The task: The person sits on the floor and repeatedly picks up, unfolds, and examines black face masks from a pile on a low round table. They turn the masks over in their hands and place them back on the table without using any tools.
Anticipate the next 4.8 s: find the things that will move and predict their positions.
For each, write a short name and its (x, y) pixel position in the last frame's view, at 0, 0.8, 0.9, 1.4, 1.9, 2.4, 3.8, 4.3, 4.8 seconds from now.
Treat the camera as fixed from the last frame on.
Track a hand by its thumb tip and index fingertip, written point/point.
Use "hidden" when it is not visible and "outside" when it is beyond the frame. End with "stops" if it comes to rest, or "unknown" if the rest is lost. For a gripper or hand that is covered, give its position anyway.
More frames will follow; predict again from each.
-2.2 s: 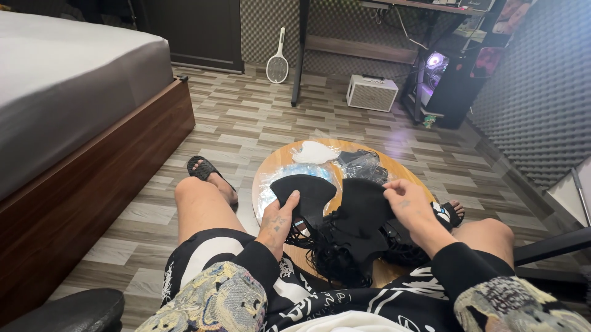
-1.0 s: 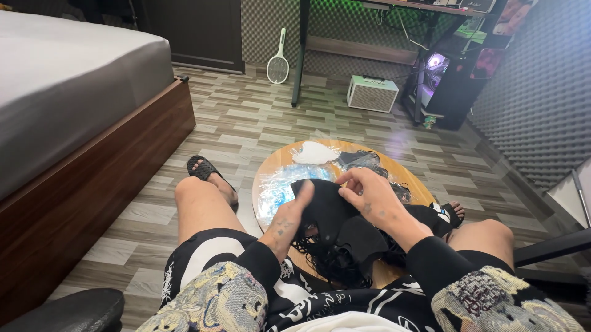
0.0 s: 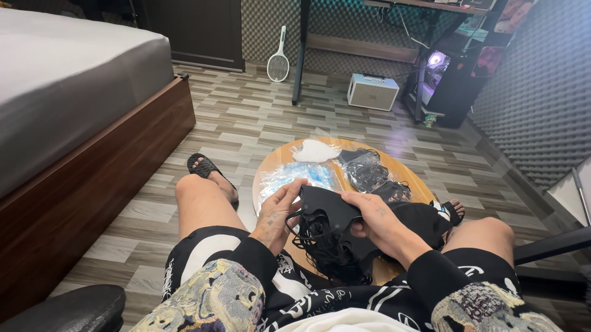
stack of black face masks: (327, 212) (306, 199) (307, 198) (310, 199) (310, 199) (300, 199) (330, 208) (328, 207) (318, 205)
black face mask: hidden hidden hidden (353, 230) (357, 225) (356, 223) (332, 208) hidden hidden
left hand: (300, 180)/(307, 182) (301, 195)/(294, 207) (301, 195)/(295, 207) (303, 195)/(300, 205) (302, 198)/(296, 207) (291, 195)/(286, 203) (306, 176)/(316, 180) (293, 173)/(312, 174) (316, 196)/(313, 208)
right hand: (338, 195)/(327, 194) (354, 199)/(352, 196) (355, 220)/(361, 210) (360, 246)/(376, 225) (371, 216)/(374, 215) (372, 202)/(365, 207) (346, 187)/(338, 189) (342, 186)/(334, 193) (356, 182)/(345, 191)

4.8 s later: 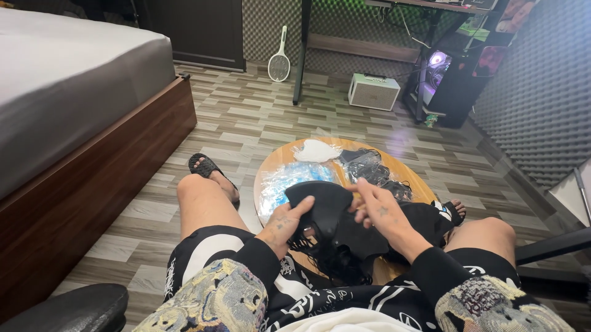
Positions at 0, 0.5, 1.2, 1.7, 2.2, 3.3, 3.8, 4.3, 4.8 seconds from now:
stack of black face masks: (319, 205) (310, 201) (310, 202) (301, 199) (315, 206) (332, 208) (330, 209) (327, 201) (371, 200)
black face mask: hidden (355, 230) (358, 226) (353, 221) (321, 201) hidden hidden hidden hidden
left hand: (318, 197)/(315, 208) (300, 196)/(297, 205) (300, 196)/(291, 205) (297, 190)/(289, 199) (320, 194)/(317, 196) (307, 177)/(311, 171) (297, 175)/(311, 174) (327, 198)/(323, 202) (287, 212)/(278, 206)
right hand: (357, 182)/(347, 192) (361, 246)/(379, 227) (375, 216)/(380, 212) (364, 197)/(356, 199) (338, 185)/(344, 181) (344, 186)/(336, 188) (342, 185)/(340, 197) (353, 177)/(346, 186) (380, 188)/(383, 192)

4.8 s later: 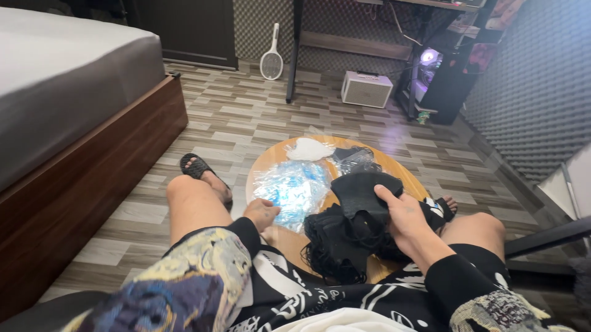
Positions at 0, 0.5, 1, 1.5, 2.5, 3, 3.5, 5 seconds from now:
stack of black face masks: (364, 197) (374, 202) (372, 205) (373, 211) (336, 209) (337, 213) (352, 226) (339, 198)
clear plastic bag: hidden hidden hidden hidden (295, 190) (311, 181) (295, 193) (333, 214)
left hand: (281, 212)/(272, 206) (265, 226)/(273, 215) (277, 205)/(270, 206) (273, 194)/(266, 198) (287, 180)/(283, 209) (293, 184)/(289, 192) (293, 184)/(286, 180) (336, 192)/(335, 182)
right hand: (372, 185)/(376, 190) (385, 190)/(391, 193) (385, 196)/(388, 199) (384, 200)/(386, 203) (341, 195)/(341, 193) (350, 204)/(342, 198) (349, 211)/(348, 211) (348, 194)/(339, 183)

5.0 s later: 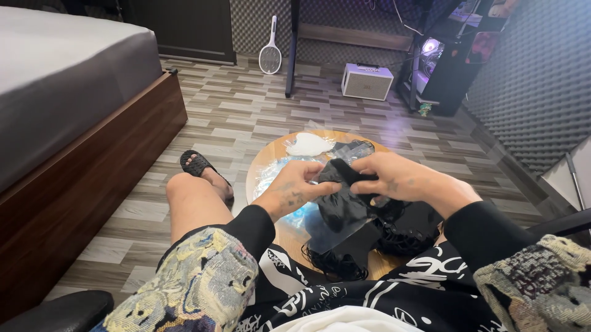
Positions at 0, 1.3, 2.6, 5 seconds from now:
stack of black face masks: (344, 194) (341, 194) (337, 167) hidden
clear plastic bag: (338, 210) (344, 196) (336, 161) hidden
left hand: (341, 188)/(340, 178) (331, 172)/(328, 180) (324, 164)/(318, 161) (287, 206)/(287, 203)
right hand: (353, 190)/(343, 179) (357, 183)/(355, 181) (364, 182)/(351, 185) unknown

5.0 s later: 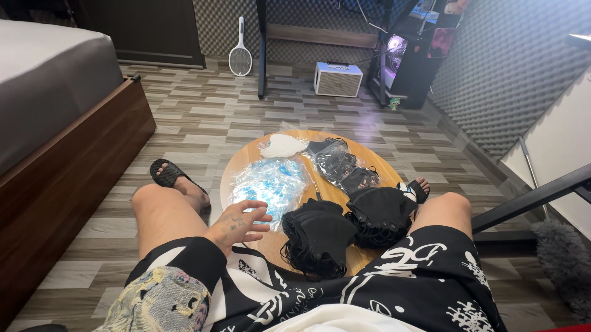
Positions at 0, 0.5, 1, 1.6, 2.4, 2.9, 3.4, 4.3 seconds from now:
black face mask: hidden hidden hidden (325, 228) (325, 228) (328, 209) (302, 213) (283, 207)
left hand: (266, 208)/(266, 205) (266, 211)/(267, 208) (273, 214)/(274, 213) (274, 213)/(276, 218) (278, 218)/(280, 218) (295, 195)/(288, 198) (298, 203)/(299, 211) (272, 198)/(272, 207)

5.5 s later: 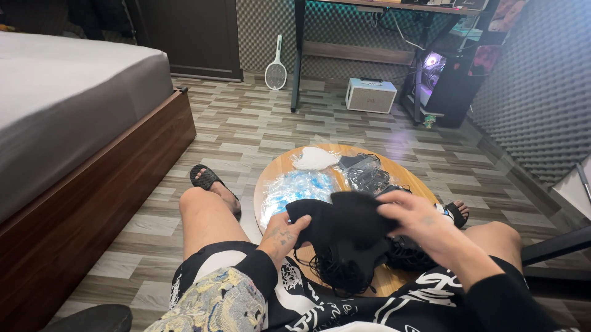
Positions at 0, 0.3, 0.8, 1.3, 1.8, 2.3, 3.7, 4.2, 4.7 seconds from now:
black face mask: (312, 219) (317, 225) (329, 229) (335, 232) (333, 235) (326, 226) (311, 217) (304, 207) (321, 221)
black face mask: (357, 218) (330, 227) (333, 229) (336, 232) (334, 235) (326, 226) (311, 217) hidden hidden
black face mask: hidden hidden hidden hidden hidden hidden (357, 227) (328, 226) (329, 221)
left hand: (311, 216)/(308, 217) (326, 221)/(325, 221) (312, 189)/(323, 213) (313, 200)/(317, 195) (310, 198)/(320, 200) (322, 218)/(321, 228) (305, 213)/(300, 222) (304, 218)/(305, 225) (327, 210)/(329, 227)
right hand: (378, 208)/(372, 203) (350, 216)/(352, 212) (349, 218)/(354, 218) (352, 213)/(345, 218) (348, 216)/(344, 227) (350, 205)/(344, 213) (376, 211)/(370, 205) (345, 209)/(340, 206) (352, 210)/(353, 203)

